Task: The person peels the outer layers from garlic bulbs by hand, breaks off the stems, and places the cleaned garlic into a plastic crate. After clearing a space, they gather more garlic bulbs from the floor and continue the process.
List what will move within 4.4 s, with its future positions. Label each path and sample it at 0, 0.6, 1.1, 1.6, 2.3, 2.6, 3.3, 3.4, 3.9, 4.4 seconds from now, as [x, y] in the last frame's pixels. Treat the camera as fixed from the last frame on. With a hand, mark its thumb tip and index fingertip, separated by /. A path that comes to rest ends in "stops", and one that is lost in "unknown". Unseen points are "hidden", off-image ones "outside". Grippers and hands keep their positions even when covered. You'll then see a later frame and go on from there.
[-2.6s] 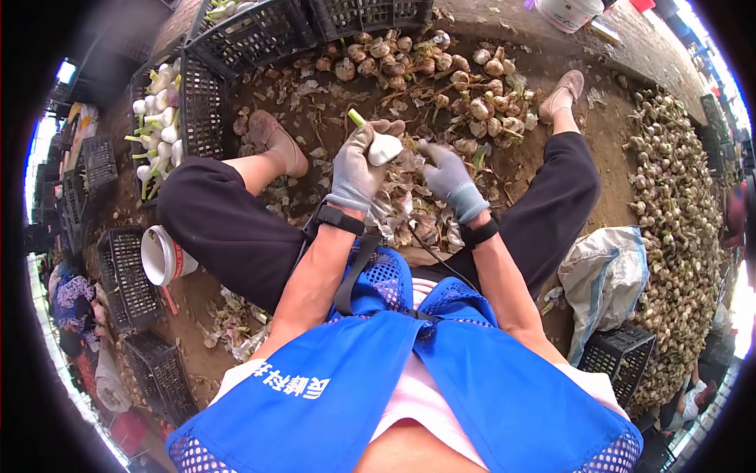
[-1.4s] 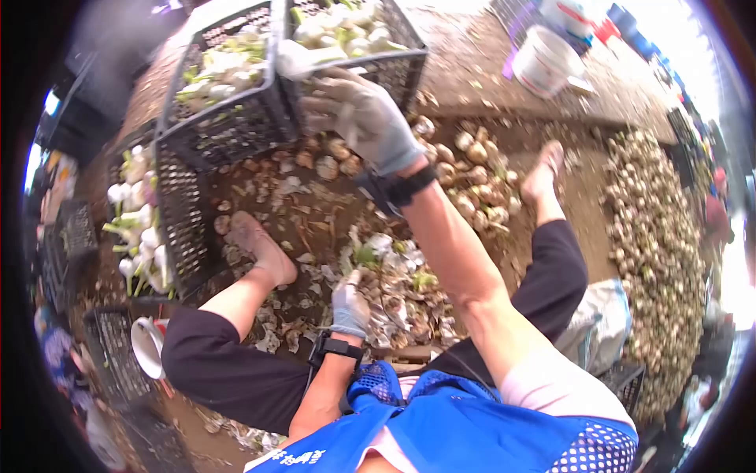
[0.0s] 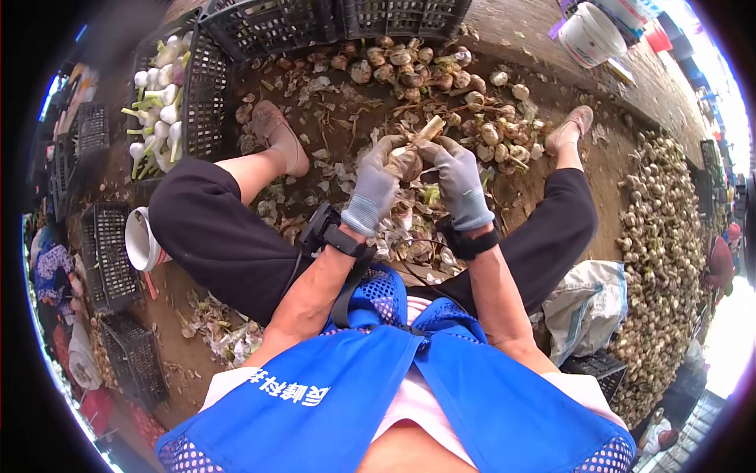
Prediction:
garlic bulb: [405, 161] [421, 180] [408, 187] [420, 175] [420, 184] [403, 172] [421, 183] [418, 182] [409, 179] [414, 172]
left hand: [409, 152]/[412, 141] [410, 153]/[424, 161] [394, 155]/[429, 173] [410, 160]/[422, 152] [409, 155]/[424, 159] [391, 146]/[400, 145] [421, 161]/[421, 159] [406, 151]/[419, 152] [405, 151]/[417, 150] [406, 147]/[413, 143]
right hand: [428, 143]/[421, 139] [445, 174]/[437, 168] [435, 181]/[429, 172] [441, 191]/[436, 178] [455, 178]/[447, 170] [435, 182]/[436, 162] [436, 182]/[434, 170] [430, 188]/[427, 180] [428, 192]/[429, 181] [437, 173]/[429, 176]

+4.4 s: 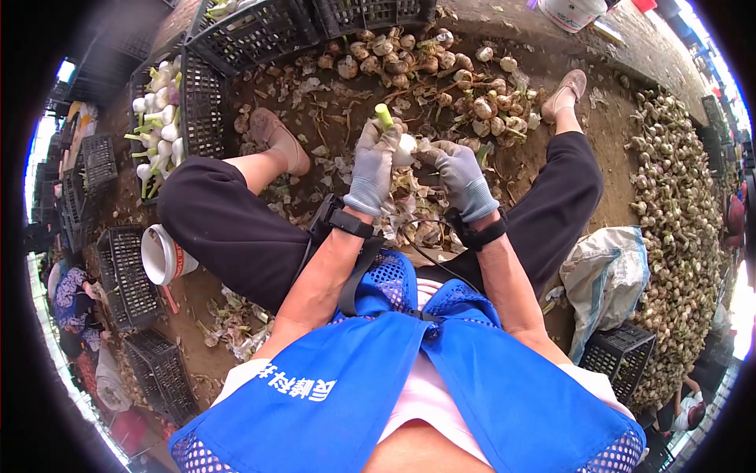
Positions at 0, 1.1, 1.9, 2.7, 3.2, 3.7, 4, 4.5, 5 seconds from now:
garlic bulb: [402, 149] [377, 152] outside hidden hidden hidden hidden hidden hidden
garlic bulb: hidden hidden hidden [392, 155] [413, 137] [417, 138] [395, 153] [395, 143] [394, 160]
left hand: [390, 125]/[398, 122] [354, 117]/[382, 127] [338, 136]/[352, 139] [379, 137]/[391, 127] [427, 146]/[412, 120] [426, 145]/[414, 118] [376, 130]/[406, 137] [378, 127]/[395, 123] [379, 132]/[399, 136]
right hand: [423, 146]/[417, 151] [414, 157]/[407, 148] outside [409, 152]/[415, 135] [438, 129]/[432, 129] [440, 155]/[430, 150] [420, 149]/[413, 142] [428, 150]/[420, 147] [436, 148]/[428, 143]

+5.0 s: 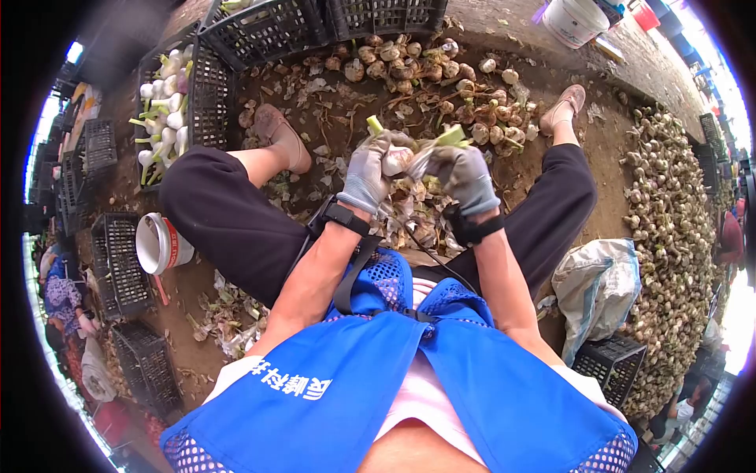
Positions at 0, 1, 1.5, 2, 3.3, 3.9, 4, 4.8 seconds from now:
garlic bulb: [397, 160] [403, 154] [389, 155] [398, 14] hidden hidden hidden hidden
garlic bulb: hidden hidden hidden hidden [422, 109] [418, 135] [418, 138] [426, 137]
left hand: [384, 132]/[403, 137] [389, 128]/[399, 127] [375, 133]/[389, 135] [360, 147]/[369, 150] [384, 134]/[389, 131] [422, 142]/[414, 122] [419, 139]/[412, 123] [428, 146]/[422, 121]
right hand: [438, 150]/[431, 145] [422, 171]/[416, 159] [396, 161]/[391, 137] [418, 36]/[403, 30] [448, 110]/[445, 104] [444, 131]/[438, 127] [444, 133]/[437, 129] [447, 143]/[440, 135]

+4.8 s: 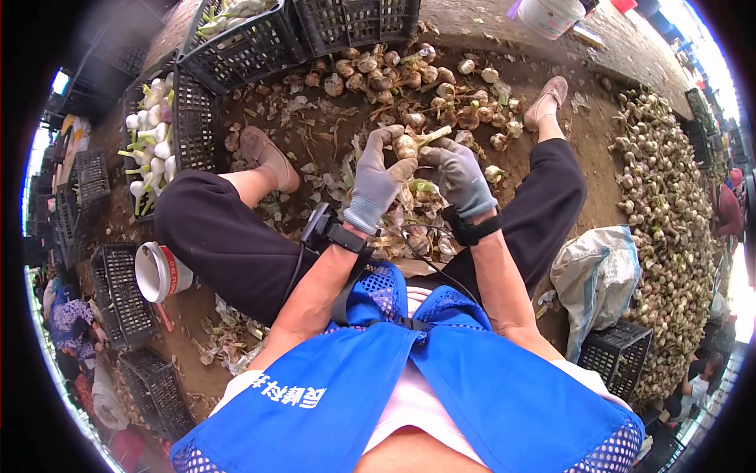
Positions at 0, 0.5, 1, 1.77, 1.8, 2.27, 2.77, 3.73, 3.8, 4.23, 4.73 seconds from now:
garlic bulb: [406, 148] [389, 156] [398, 158] [407, 158] [404, 160] [409, 174] [395, 164] [383, 173] [383, 169] [390, 173] [375, 163]
left hand: [409, 157]/[401, 132] [368, 141]/[390, 152] [390, 143]/[399, 145] [399, 152]/[413, 147] [404, 153]/[415, 147] [398, 149]/[408, 161] [402, 154]/[406, 152] [377, 154]/[389, 149] [377, 151]/[386, 148] [390, 157]/[395, 151] [391, 168]/[386, 147]
right hand: [427, 152]/[420, 144] [424, 152]/[418, 148] [429, 151]/[415, 153] [426, 158]/[422, 155] [424, 159]/[420, 155] [423, 167]/[417, 162] [424, 165]/[416, 163] [403, 162]/[397, 159] [408, 163]/[399, 157] [406, 172]/[401, 162] [397, 171]/[398, 135]

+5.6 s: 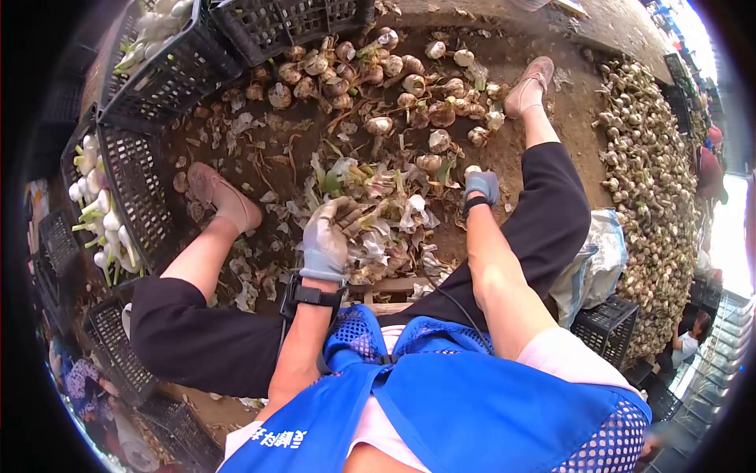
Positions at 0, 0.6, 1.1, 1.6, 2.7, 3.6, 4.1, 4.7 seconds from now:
garlic bulb: [474, 174] [342, 207] [350, 217] [355, 218] [358, 223] [353, 211] [345, 201] [340, 228]
left hand: [328, 202]/[343, 198] [350, 208]/[349, 186] [353, 216]/[358, 206] [343, 210]/[356, 215] [358, 211]/[361, 199] [327, 204]/[332, 196] [320, 203]/[327, 194] [321, 201]/[321, 200]
right hand: [474, 170]/[482, 176] [383, 191]/[366, 178] [381, 205]/[372, 205] [379, 214]/[371, 210] [388, 237]/[379, 230] [392, 235]/[381, 213] [383, 244]/[367, 241] [365, 245]/[365, 233]

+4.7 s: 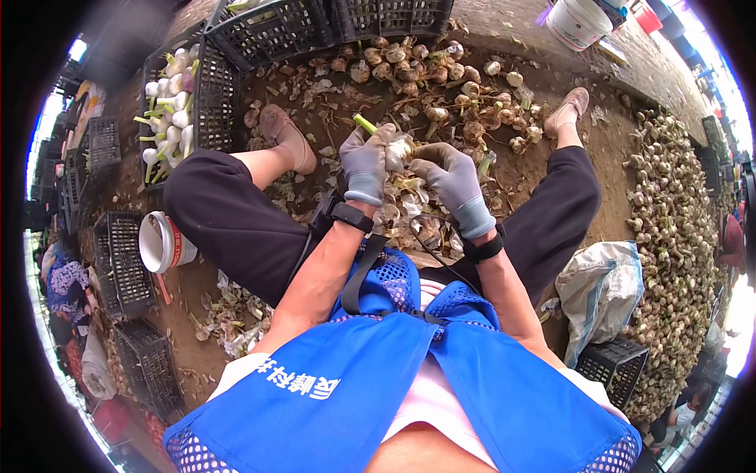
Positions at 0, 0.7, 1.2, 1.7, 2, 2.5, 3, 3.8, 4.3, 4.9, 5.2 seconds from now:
garlic bulb: [397, 150] [405, 158] [408, 155] [393, 150] [397, 154] [405, 149] [415, 173] hidden hidden hidden hidden
garlic bulb: hidden hidden hidden hidden hidden hidden hidden hidden hidden [427, 117] [409, 126]
left hand: [389, 124]/[388, 125] [406, 131]/[402, 133] [416, 139]/[405, 140] [385, 121]/[383, 126] [393, 124]/[390, 132] [394, 124]/[389, 132] [383, 140]/[383, 146] [391, 164]/[391, 166] [398, 164]/[401, 166] [411, 126]/[410, 118] [422, 137]/[410, 108]
right hand: [416, 162]/[417, 157] [427, 153]/[421, 154] [426, 162]/[423, 161] [419, 161]/[410, 155] [420, 149]/[411, 146] [414, 176]/[411, 179] [413, 162]/[411, 165] [420, 72]/[416, 69] [483, 83]/[494, 84] [460, 110]/[453, 110] [443, 117]/[434, 120]

